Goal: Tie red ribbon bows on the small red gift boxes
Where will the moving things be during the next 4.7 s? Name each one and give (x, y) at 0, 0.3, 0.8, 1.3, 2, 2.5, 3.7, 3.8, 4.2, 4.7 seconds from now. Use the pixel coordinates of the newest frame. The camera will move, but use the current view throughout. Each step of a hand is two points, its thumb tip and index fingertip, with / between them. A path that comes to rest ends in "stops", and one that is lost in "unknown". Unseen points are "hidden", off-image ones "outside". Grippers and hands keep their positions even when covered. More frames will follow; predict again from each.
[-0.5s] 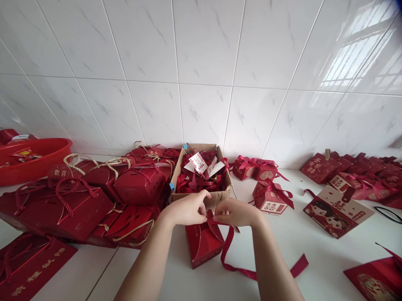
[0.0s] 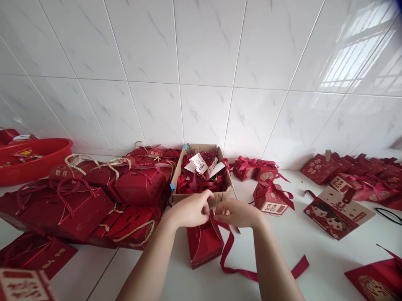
small red gift box with gold emblem: (205, 241) (205, 242) (206, 237) (195, 249) (201, 255) (202, 259) (207, 253) stops
red satin ribbon: (227, 247) (224, 248) (227, 223) (201, 249) (196, 257) (208, 249) (207, 237) (208, 238) (211, 246) (206, 261)
left hand: (206, 217)/(215, 202) (209, 206)/(216, 192) (203, 255)/(199, 226) (171, 238)/(170, 243) (171, 242)/(176, 251) (163, 246)/(163, 258) (179, 272)/(183, 257) (177, 262)/(178, 240) (147, 240)/(164, 229) (147, 242)/(152, 230)
right hand: (216, 218)/(219, 223) (212, 211)/(206, 213) (250, 198)/(247, 200) (189, 229)/(200, 235) (186, 237)/(189, 245) (192, 235)/(192, 240) (231, 250)/(221, 242) (238, 247)/(229, 237) (254, 231)/(254, 230) (274, 240)/(280, 240)

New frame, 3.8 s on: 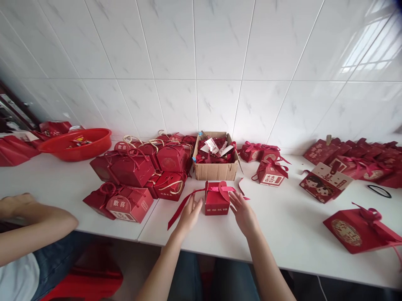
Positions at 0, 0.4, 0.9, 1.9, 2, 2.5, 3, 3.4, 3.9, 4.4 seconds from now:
red satin ribbon: (220, 189) (222, 187) (220, 191) (228, 200) (228, 201) (229, 194) (229, 189) (224, 187) (222, 178) (217, 200)
left hand: (201, 199)/(199, 191) (186, 178)/(193, 178) (186, 177)/(186, 177) (211, 168)/(210, 169) (212, 169)/(208, 167) (226, 181)/(219, 176) (233, 181)/(223, 172) (225, 183)/(225, 183) (218, 180)/(221, 174) (167, 207)/(169, 200)
right hand: (241, 194)/(235, 191) (251, 181)/(251, 182) (262, 180)/(267, 183) (241, 169)/(236, 173) (242, 169)/(235, 172) (227, 174)/(225, 171) (230, 173)/(225, 176) (230, 185)/(227, 189) (232, 181)/(227, 180) (264, 209)/(266, 215)

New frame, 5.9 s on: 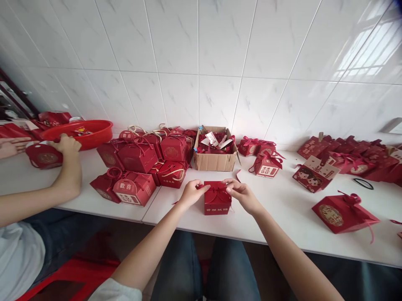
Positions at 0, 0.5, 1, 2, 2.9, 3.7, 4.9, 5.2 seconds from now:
small red gift box with gold emblem: (217, 199) (217, 199) (218, 200) (211, 200) (212, 203) (211, 204) stops
red satin ribbon: (217, 189) (216, 187) (216, 184) (215, 183) (216, 181) (212, 185) (213, 187) (214, 191)
left hand: (210, 185)/(200, 191) (211, 185)/(201, 191) (212, 185)/(203, 190) (213, 168)/(220, 165) (211, 184)/(210, 182) (209, 188)/(211, 187) (210, 190)/(211, 190) (208, 192)/(209, 192)
right hand: (227, 188)/(228, 195) (220, 183)/(218, 185) (217, 183)/(216, 180) (213, 186)/(213, 193) (215, 184)/(217, 184) (215, 187)/(214, 186) (216, 186)/(210, 191) (217, 192)/(210, 181)

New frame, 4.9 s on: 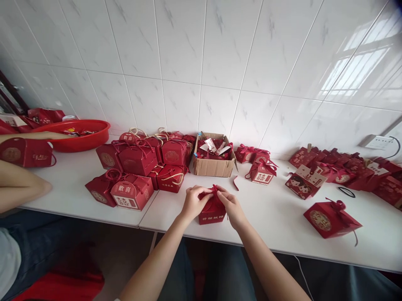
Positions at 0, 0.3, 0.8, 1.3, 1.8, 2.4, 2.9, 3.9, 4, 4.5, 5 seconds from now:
small red gift box with gold emblem: (212, 210) (210, 210) (208, 210) (208, 211) (208, 211) (210, 219) (211, 219) (218, 220) (218, 220) (217, 219) (224, 215)
red satin ribbon: (214, 191) (215, 195) (215, 196) (211, 195) (210, 197) (215, 206) (213, 207) (220, 212) (220, 212) (218, 210) (227, 208)
left hand: (211, 194)/(212, 194) (209, 196)/(210, 197) (208, 195)/(209, 195) (205, 192)/(208, 194) (206, 197)/(203, 200) (217, 205)/(208, 203) (214, 194)/(212, 203) (222, 209)/(210, 211) (222, 210)/(210, 212) (203, 210)/(203, 199) (208, 223)/(205, 210)
right hand: (218, 191)/(211, 195) (217, 197)/(211, 185) (216, 186)/(214, 183) (219, 197)/(211, 195) (218, 189)/(213, 184) (222, 196)/(219, 193) (223, 197)/(221, 195) (228, 199)/(231, 197) (229, 199)/(231, 198) (245, 207)/(242, 201) (220, 226)/(245, 207)

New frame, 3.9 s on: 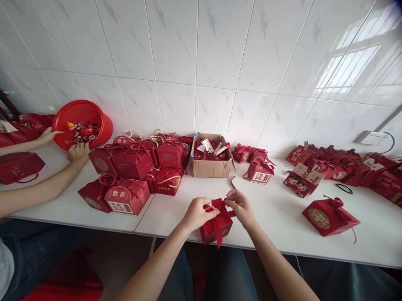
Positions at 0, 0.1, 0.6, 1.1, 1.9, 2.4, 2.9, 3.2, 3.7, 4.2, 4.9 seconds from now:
small red gift box with gold emblem: (216, 223) (216, 223) (215, 222) (222, 216) (285, 186) stops
red satin ribbon: (217, 215) (217, 215) (215, 212) (225, 209) (288, 178) stops
small red gift box with cord handles: (133, 162) (133, 162) (133, 162) (133, 162) (133, 162) (135, 163) (192, 196) (198, 199) (205, 208) stops
red satin ribbon: hidden hidden hidden hidden hidden hidden hidden hidden hidden (227, 146) (202, 252)
left hand: (220, 211)/(208, 214) (220, 213)/(208, 215) (200, 213)/(200, 202) (206, 226)/(203, 212) (143, 170)/(118, 163) (144, 170)/(118, 167) (186, 204)/(175, 193) (196, 216)/(185, 199) (200, 227)/(191, 201) (201, 228)/(188, 200) (206, 242)/(207, 250)
right hand: (226, 200)/(228, 198) (226, 201)/(229, 199) (243, 208)/(240, 202) (218, 228)/(243, 208) (254, 217)/(265, 214) (254, 216)/(265, 211) (254, 214)/(265, 208) (242, 175)/(242, 172) (235, 140)/(235, 141) (229, 141)/(229, 142) (213, 283)/(200, 245)

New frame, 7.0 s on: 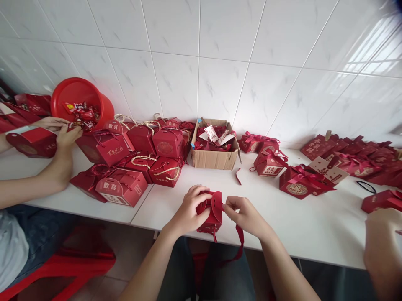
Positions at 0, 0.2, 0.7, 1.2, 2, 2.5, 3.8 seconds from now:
red satin ribbon: (240, 234) (238, 235) (237, 237) (230, 197) (220, 230) (222, 234) (196, 188)
left hand: (207, 208)/(216, 199) (210, 203)/(213, 205) (211, 196)/(213, 200) (206, 205)/(204, 194) (189, 203)/(184, 194) (192, 192)/(191, 199) (192, 178)/(200, 174)
right hand: (223, 205)/(234, 214) (219, 204)/(228, 213) (219, 202)/(222, 210) (255, 182)/(249, 189) (200, 198)/(200, 208) (202, 196)/(201, 201) (220, 178)/(215, 178)

